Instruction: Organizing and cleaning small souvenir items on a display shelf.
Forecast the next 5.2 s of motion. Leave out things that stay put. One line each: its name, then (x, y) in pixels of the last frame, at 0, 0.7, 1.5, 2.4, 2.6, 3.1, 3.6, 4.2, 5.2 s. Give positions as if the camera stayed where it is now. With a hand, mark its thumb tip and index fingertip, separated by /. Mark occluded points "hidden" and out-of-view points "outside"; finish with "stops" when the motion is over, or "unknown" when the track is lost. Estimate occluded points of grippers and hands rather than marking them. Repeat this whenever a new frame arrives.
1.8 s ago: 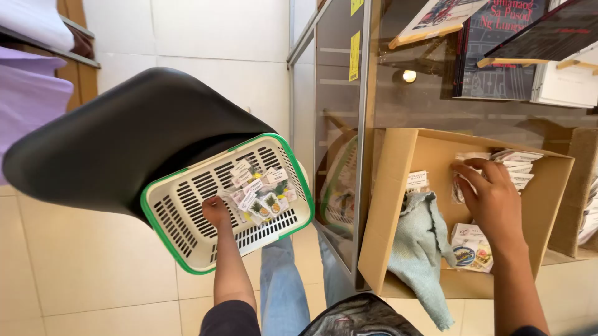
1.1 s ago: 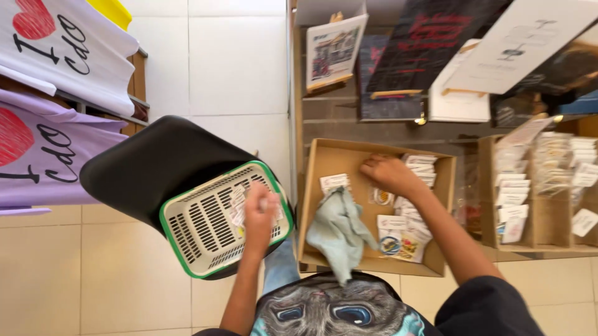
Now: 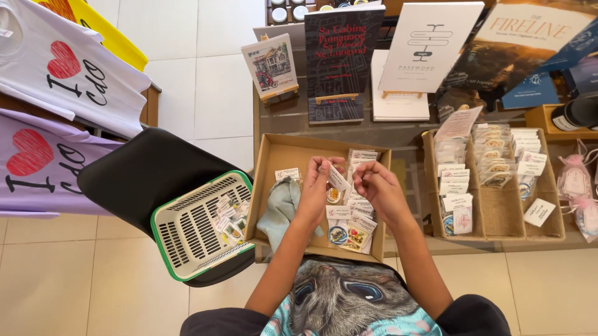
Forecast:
pineapple souvenir in clear bag: (334, 191) (334, 191) (334, 191) (324, 177) (336, 182) (335, 192) (331, 208) (332, 207) (325, 207)
folded white label card: (337, 178) (338, 183) (333, 175) (379, 148) (362, 154) (344, 157) (355, 177) stops
left hand: (325, 161)/(332, 164) (326, 158)/(333, 170) (329, 163)/(335, 156) (327, 178)/(315, 170) (338, 173)/(323, 147) (338, 165)/(343, 165) (350, 189)/(355, 186) (353, 189)/(352, 193) (341, 191)/(347, 189)
right hand: (367, 175)/(360, 173) (344, 194)/(348, 187) (333, 185)/(342, 175) (383, 151)/(383, 152) (369, 155)/(370, 157) (359, 168)/(381, 141) (364, 193)/(363, 175) (363, 184)/(364, 181) (367, 163)/(366, 167)

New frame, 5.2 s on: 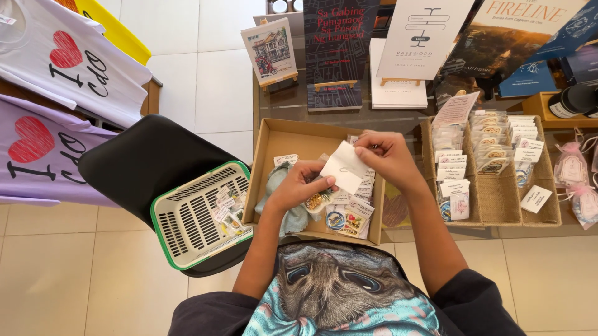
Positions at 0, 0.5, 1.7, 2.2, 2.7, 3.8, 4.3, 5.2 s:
pineapple souvenir in clear bag: (317, 196) (318, 192) (334, 195) (329, 195) (329, 195) (331, 197) (337, 209) (342, 212)
folded white label card: (345, 168) (341, 168) (348, 161) (348, 158) (340, 158) (338, 167) (347, 183) (351, 186)
left hand: (333, 181)/(340, 179) (334, 175)/(337, 171) (344, 179)/(338, 158) (337, 170)/(338, 163) (333, 170)/(332, 166) (336, 171)/(332, 160) (339, 185)/(341, 177) (345, 185)/(344, 184)
right hand: (358, 152)/(357, 156) (354, 165)/(353, 147) (356, 160)/(362, 154) (354, 160)/(362, 155) (351, 160)/(360, 156) (343, 163)/(348, 160) (356, 181)/(351, 173) (360, 168)/(369, 166)

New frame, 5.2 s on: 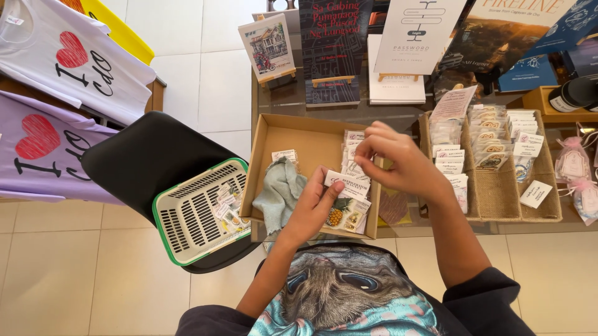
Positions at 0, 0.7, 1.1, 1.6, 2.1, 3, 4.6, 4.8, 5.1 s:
pale green cleaning cloth: (279, 191) (279, 191) (279, 191) (279, 191) (279, 191) (279, 191) hidden (252, 159) (280, 170)
pineapple souvenir in clear bag: (337, 211) (333, 198) (332, 198) (330, 201) (330, 204) (237, 180) (231, 245) (233, 250) (236, 250)
folded white label card: (347, 185) (335, 178) (330, 175) (326, 170) (323, 170) (218, 163) (223, 237) (226, 242) (230, 242)
left hand: (341, 184)/(340, 183) (336, 177)/(325, 179) (335, 174)/(323, 175) (332, 170)/(323, 172) (328, 170)/(321, 171) (217, 174)/(213, 169) (213, 234)/(214, 236) (215, 237)/(215, 238) (215, 239)/(215, 240)
right hand: (354, 166)/(363, 164) (346, 174)/(351, 169) (342, 174)/(345, 173) (340, 176)/(344, 166) (337, 173)/(334, 163) (405, 190)/(412, 193) unknown

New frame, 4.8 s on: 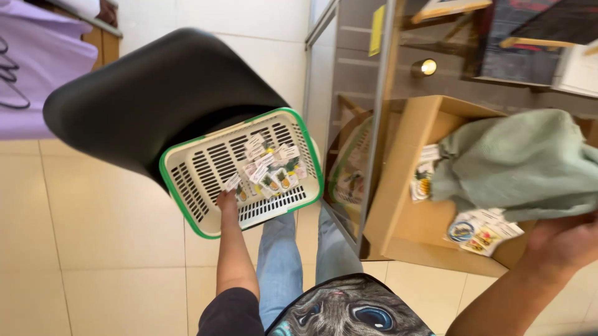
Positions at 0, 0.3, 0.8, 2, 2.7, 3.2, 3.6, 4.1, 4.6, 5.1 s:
pale green cleaning cloth: (519, 166) (476, 162) (531, 189) (531, 209) (375, 230) (265, 170) (223, 206) (295, 221) (491, 188) (489, 215)
left hand: (235, 185)/(233, 186) (233, 186)/(231, 186) (281, 166)/(279, 156) (289, 164)/(292, 157) (343, 218)/(349, 194) (245, 179)/(253, 165) (202, 229)/(207, 214) (295, 255)/(280, 233) (449, 173)/(476, 155) (430, 180)/(434, 144)
right hand: outside (450, 182)/(474, 175) (543, 196)/(549, 181) (415, 243)/(417, 227) (396, 250)/(400, 212) (417, 229)/(412, 223) (280, 201)/(277, 197) (322, 268)/(318, 215) (443, 210)/(439, 189) (473, 237)/(489, 220)

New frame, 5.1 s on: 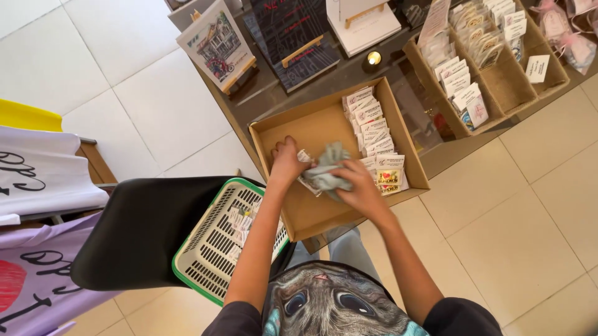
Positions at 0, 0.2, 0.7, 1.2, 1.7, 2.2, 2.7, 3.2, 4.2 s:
pale green cleaning cloth: (329, 170) (408, 167) (465, 165) (434, 149) (349, 179) (312, 201) (269, 246) (230, 319) (365, 266)
pineapple souvenir packet with white label: (308, 173) (317, 171) (325, 173) (348, 169) (329, 209) (262, 254) outside (134, 325) (252, 230)
round blue souvenir packet with white label: (369, 168) (369, 168) (369, 168) (356, 172) (336, 193) (276, 255) outside (119, 332) (255, 224)
left hand: (312, 167)/(293, 143) (313, 170)/(296, 142) (325, 175)/(320, 161) (348, 172)/(346, 160) (331, 211)/(323, 202) (258, 263)/(248, 266) outside (126, 333)/outside (250, 233)/(239, 238)
right hand: (339, 190)/(334, 173) (414, 180)/(423, 161) (477, 178)/(489, 167) (441, 162)/(448, 144) (354, 204)/(333, 180) (319, 214)/(304, 187) (290, 249)/(271, 228) outside/(227, 309) (366, 276)/(368, 261)

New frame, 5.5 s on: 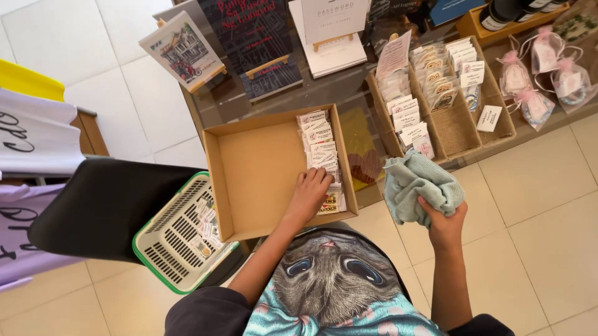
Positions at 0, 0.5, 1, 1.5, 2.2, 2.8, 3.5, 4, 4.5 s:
pale green cleaning cloth: (420, 189) (407, 175) (329, 180) (299, 164) (223, 187) (211, 218) (252, 239) (347, 251) (410, 244)
bunch of red-heart souvenir packets: (329, 198) (312, 191) (303, 186) (274, 180) (207, 222) (168, 231) (215, 223) (217, 232) (217, 232)
left hand: (324, 196)/(330, 181) (308, 187)/(303, 183) (299, 186)/(306, 177) (269, 185)/(278, 172) (190, 218)/(209, 207) (175, 238)/(163, 227) (216, 229)/(201, 228) (253, 186)/(247, 173) (329, 191)/(322, 153)
right hand: (421, 198)/(430, 183) (413, 183)/(414, 170) (320, 195)/(325, 159) (289, 204)/(302, 158) (231, 208)/(226, 178) (213, 228)/(221, 203) (253, 247)/(264, 225) (348, 265)/(369, 253) (412, 254)/(439, 246)

